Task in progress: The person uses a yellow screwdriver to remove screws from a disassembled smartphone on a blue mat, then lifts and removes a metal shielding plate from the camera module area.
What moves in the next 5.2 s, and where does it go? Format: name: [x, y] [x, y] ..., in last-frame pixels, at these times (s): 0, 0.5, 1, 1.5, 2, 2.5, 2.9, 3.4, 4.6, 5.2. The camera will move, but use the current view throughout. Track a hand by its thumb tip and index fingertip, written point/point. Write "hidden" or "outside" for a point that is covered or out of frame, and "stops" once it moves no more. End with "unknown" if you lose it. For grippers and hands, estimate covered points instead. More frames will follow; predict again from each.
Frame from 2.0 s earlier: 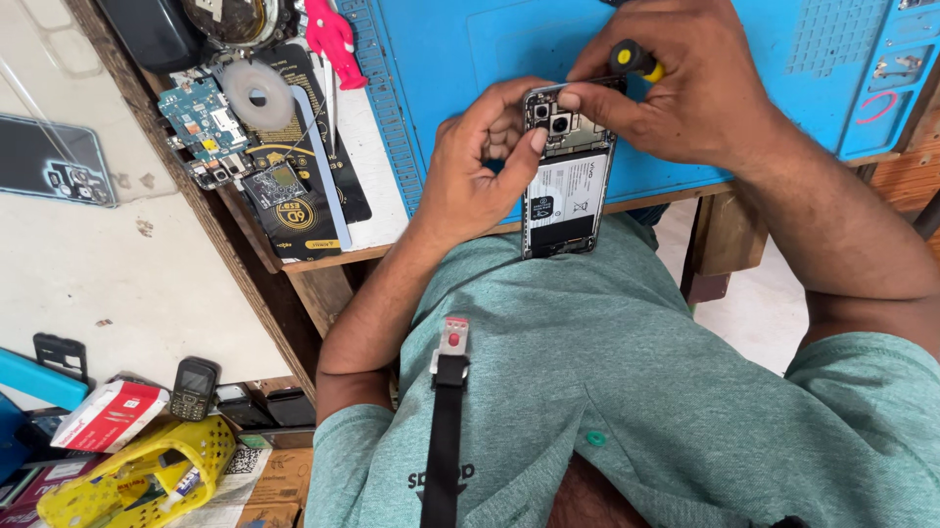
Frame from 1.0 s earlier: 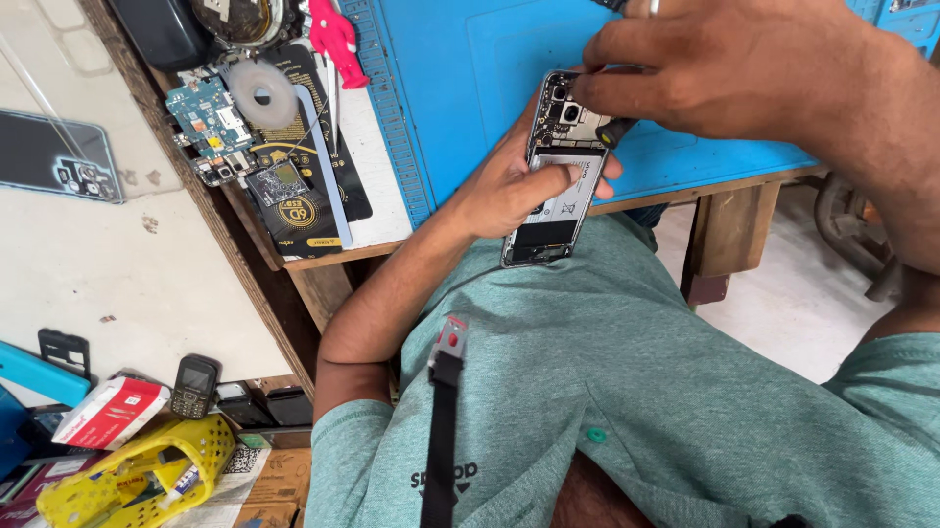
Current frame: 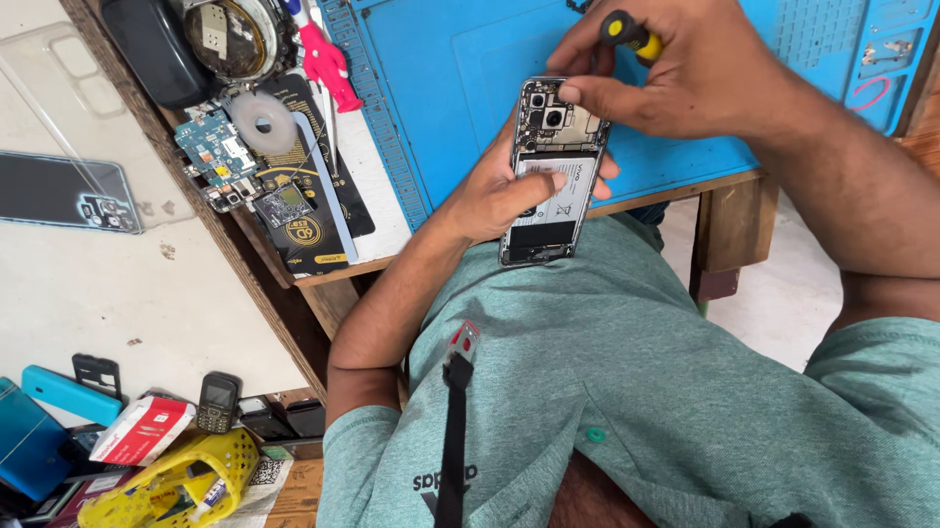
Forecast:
opened smartphone: [555, 170] [554, 173] [554, 174] [552, 178] [553, 179] [555, 181] [556, 178] [558, 175] [539, 174] [517, 185]
yellow and black screwdriver: [633, 37] [617, 51] [612, 131] [626, 156] [632, 111] [657, 115] [643, 95] [634, 71] [648, 86] [642, 61]
left hand: [561, 170]/[574, 91] [552, 175]/[566, 88] [552, 178]/[564, 82] [555, 186]/[553, 76] [557, 187]/[552, 78] [558, 190]/[558, 79] [557, 188]/[556, 79] [558, 180]/[556, 74] [541, 173]/[578, 114] [497, 161]/[564, 126]
right hand: [568, 100]/[568, 67] [556, 104]/[564, 83] [559, 114]/[545, 97] [554, 128]/[562, 116] [562, 138]/[578, 117] [558, 139]/[569, 94] [552, 137]/[565, 100] [553, 122]/[569, 93] [573, 68]/[567, 60] [567, 69]/[564, 65]

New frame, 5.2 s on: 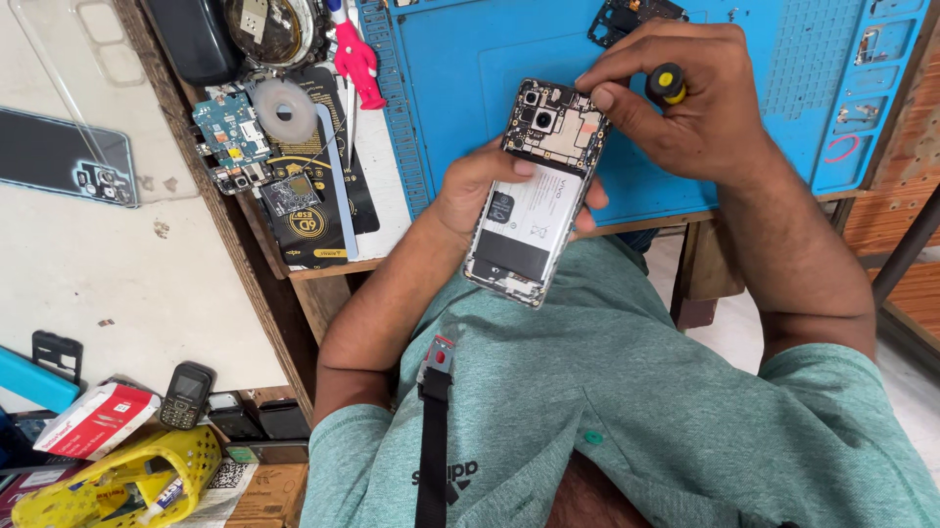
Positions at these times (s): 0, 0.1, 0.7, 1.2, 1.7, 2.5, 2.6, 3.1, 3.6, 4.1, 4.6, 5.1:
opened smartphone: [538, 191] [532, 195] [544, 193] [546, 190] [542, 179] [499, 144] [500, 146] [499, 131] [514, 132] [528, 137] [528, 136] [533, 144]
yellow and black screwdriver: [668, 87] [672, 80] [627, 111] [611, 131] [676, 79] [740, 45] [755, 45] [708, 104] [601, 135] [610, 96] [586, 141] [581, 139]
black shielding plate: [633, 19] [633, 19] [633, 19] [633, 19] [633, 19] [637, 42] [634, 43] [651, 23] [599, 44] stops
left hand: [523, 166]/[586, 141] [511, 156]/[587, 145] [544, 137]/[598, 140] [552, 131]/[596, 140] [539, 128]/[590, 132] [486, 115]/[547, 69] [489, 115]/[546, 72] [431, 78]/[542, 59] [423, 87]/[545, 80] [444, 101]/[558, 90] [440, 101]/[549, 97] [447, 113]/[561, 106]
right hand: [599, 87]/[596, 83] [598, 93]/[598, 83] [614, 120]/[593, 94] [606, 123]/[597, 108] [651, 66]/[642, 61] [676, 43]/[692, 40] [675, 48]/[688, 48] [672, 51]/[689, 56] [553, 119]/[564, 109] [553, 120]/[568, 107] [525, 127]/[529, 112] [523, 139]/[530, 127]

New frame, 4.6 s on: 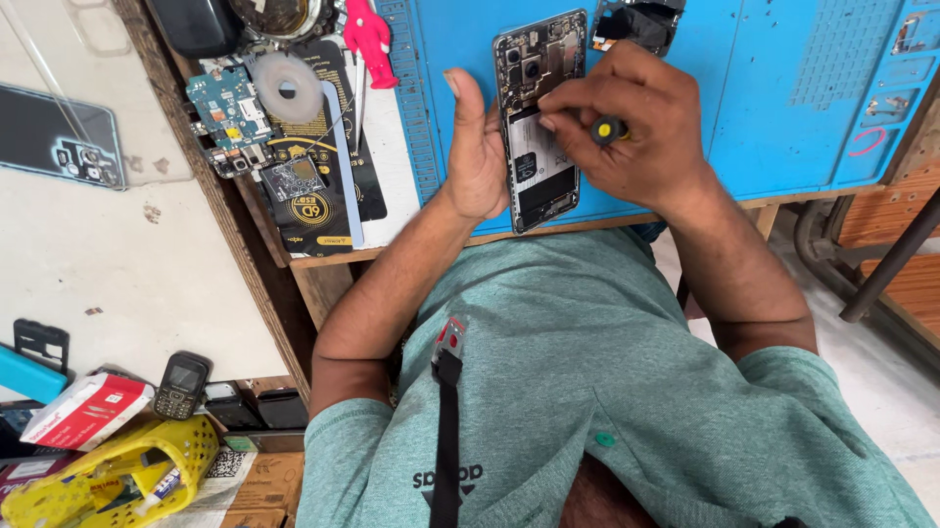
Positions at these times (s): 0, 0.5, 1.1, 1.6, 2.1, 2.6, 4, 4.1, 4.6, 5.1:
opened smartphone: [542, 122] [547, 130] [543, 127] [545, 130] [527, 124] [543, 93] [580, 84] [551, 103] [535, 108] [521, 113]
yellow and black screwdriver: [609, 129] [605, 127] [625, 121] [573, 191] [618, 176] [654, 162] [689, 170] [641, 209] [646, 207] [685, 60]
left hand: [449, 81]/[565, 80] [458, 95]/[576, 90] [449, 89]/[578, 86] [447, 103]/[584, 93] [420, 114]/[513, 16] [572, 155]/[447, 8] [571, 131]/outside [577, 169]/[448, 3] [555, 129]/outside [538, 100]/[491, 4]
right hand: [543, 112]/[551, 96] [540, 126]/[550, 112] [545, 119]/[558, 97] [531, 135]/[524, 102] [537, 155]/[562, 92] [586, 192]/[585, 121] [619, 142]/[629, 104] [607, 162]/[599, 133] [580, 240]/[614, 141] [617, 81]/[653, 10]

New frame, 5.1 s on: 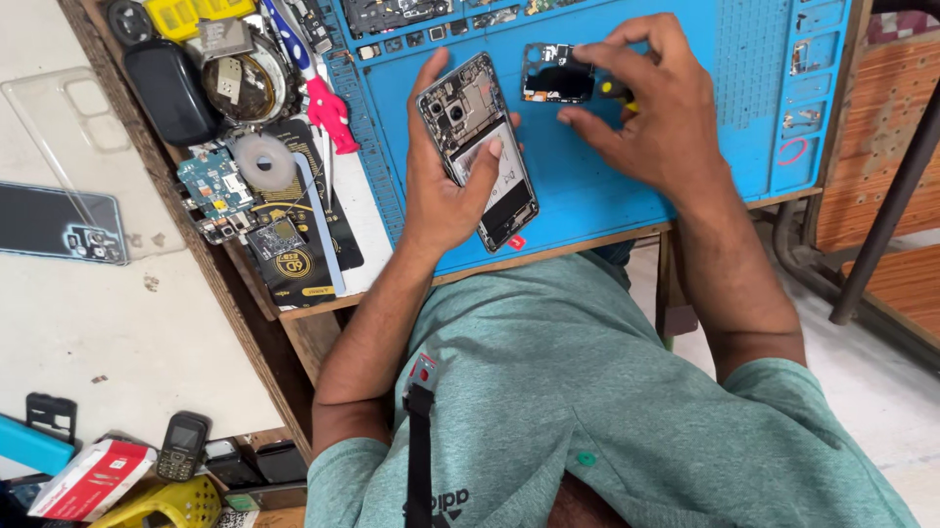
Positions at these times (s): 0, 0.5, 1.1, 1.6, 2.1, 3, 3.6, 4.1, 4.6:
opened smartphone: [477, 151] [498, 141] [530, 146] [524, 147] [520, 146] [537, 162] [538, 155] [521, 144] [529, 137]
yellow and black screwdriver: [618, 92] [717, 60] [608, 156] [558, 184] [545, 176] [605, 81] [618, 76] [622, 76] [615, 73]
black shielding plate: [558, 73] [601, 37] [521, 95] [515, 98] [509, 98] [531, 126] [531, 116] [515, 102] [513, 87]
left hand: [492, 138]/[439, 62] [503, 141]/[437, 55] [522, 157]/[469, 55] [474, 124]/[483, 66] [474, 115]/[487, 69] [499, 137]/[507, 88] [514, 146]/[497, 72] [496, 127]/[475, 57] [481, 159]/[467, 48]
right hand: [563, 115]/[583, 54] [667, 37]/[676, 25] [571, 128]/[574, 121] [533, 138]/[521, 120] [551, 141]/[522, 127] [537, 98]/[542, 87] [543, 87]/[549, 73] [553, 72]/[552, 48] [545, 79]/[544, 59]

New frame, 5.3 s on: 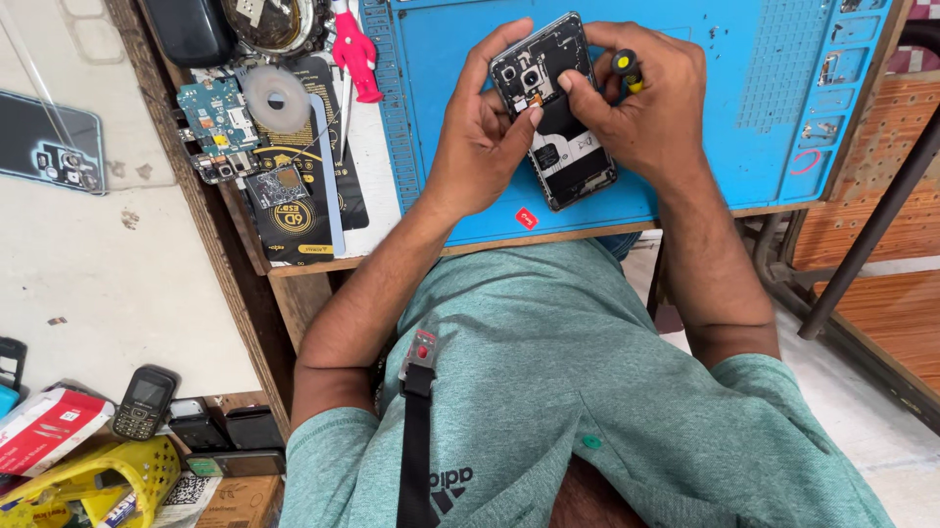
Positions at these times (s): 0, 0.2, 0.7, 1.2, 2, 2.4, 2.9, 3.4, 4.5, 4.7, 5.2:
opened smartphone: [554, 113] [554, 112] [545, 88] [567, 114] [591, 98] stops
yellow and black screwdriver: [629, 73] [628, 72] [591, 122] [618, 124] [776, 96] [756, 132] [753, 97] [723, 127] [689, 120] [692, 119] [716, 104]
black shielding plate: [540, 66] [539, 65] [517, 47] [517, 112] hidden hidden [494, 96] stops
left hand: [543, 112]/[518, 27] [539, 112]/[515, 24] [528, 87]/[487, 6] [516, 176]/[499, 42] [576, 188]/[611, 82] [584, 174]/[609, 87] [590, 171]/[616, 81] [588, 176]/[610, 86] [592, 171]/[615, 82] stops
right hand: [559, 67]/[575, 32] [563, 70]/[577, 31] [546, 161]/[588, 58] [590, 155]/[584, 85] [826, 88]/[791, 70] [713, 140]/[761, 103] [699, 107]/[813, 101] [676, 142]/[774, 136] [647, 136]/[719, 126] [646, 153]/[733, 131] [668, 155]/[761, 119]

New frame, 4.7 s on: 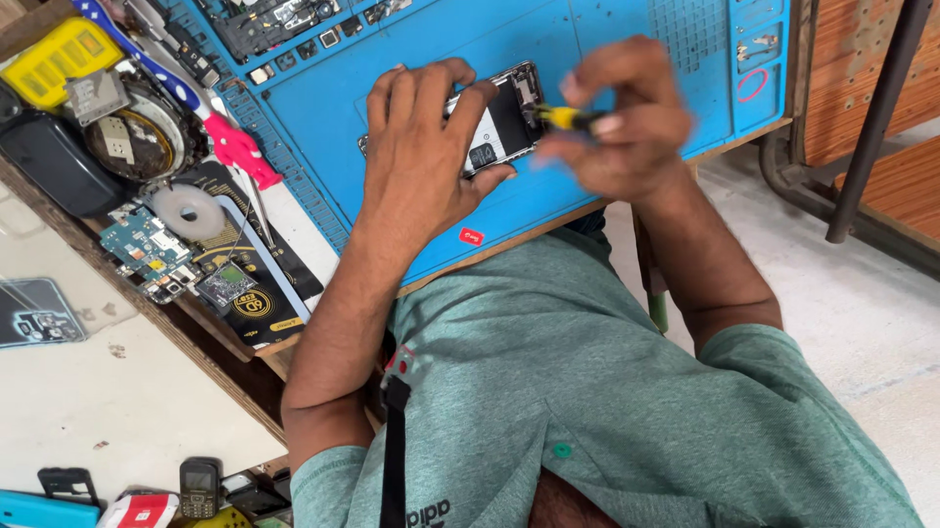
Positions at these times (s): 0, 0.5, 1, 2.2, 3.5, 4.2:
yellow and black screwdriver: [568, 119] [578, 105] [558, 108] [595, 98] [575, 110] [570, 98]
left hand: [508, 180]/[487, 90] [514, 179]/[492, 95] [515, 171]/[502, 97] [518, 136]/[508, 111] [454, 107]/[442, 48] [523, 173]/[496, 82]
right hand: [541, 160]/[607, 127] [552, 166]/[624, 113] [539, 168]/[587, 115] [577, 129]/[650, 87] [548, 144]/[597, 125] [562, 124]/[598, 91]

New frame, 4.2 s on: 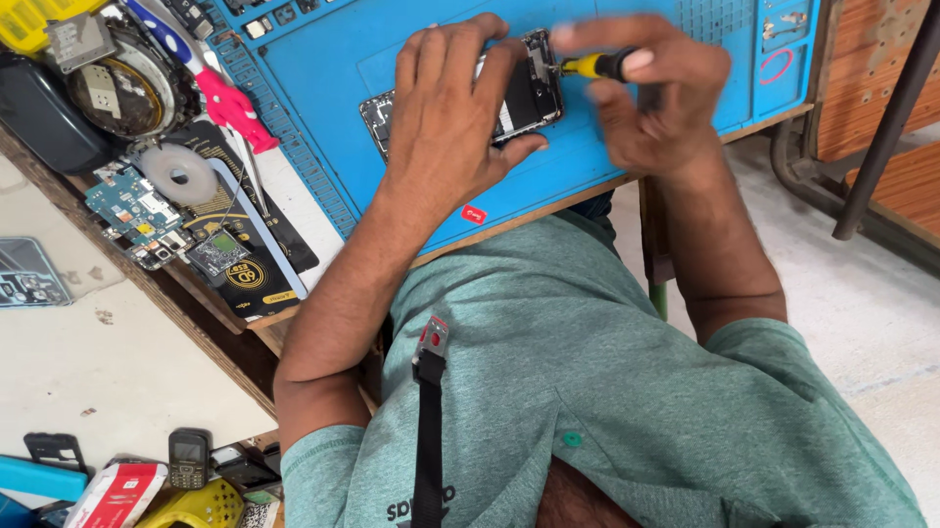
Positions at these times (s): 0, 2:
yellow and black screwdriver: [596, 66] [628, 13]
right hand: [585, 95]/[628, 58] outside/[775, 0]

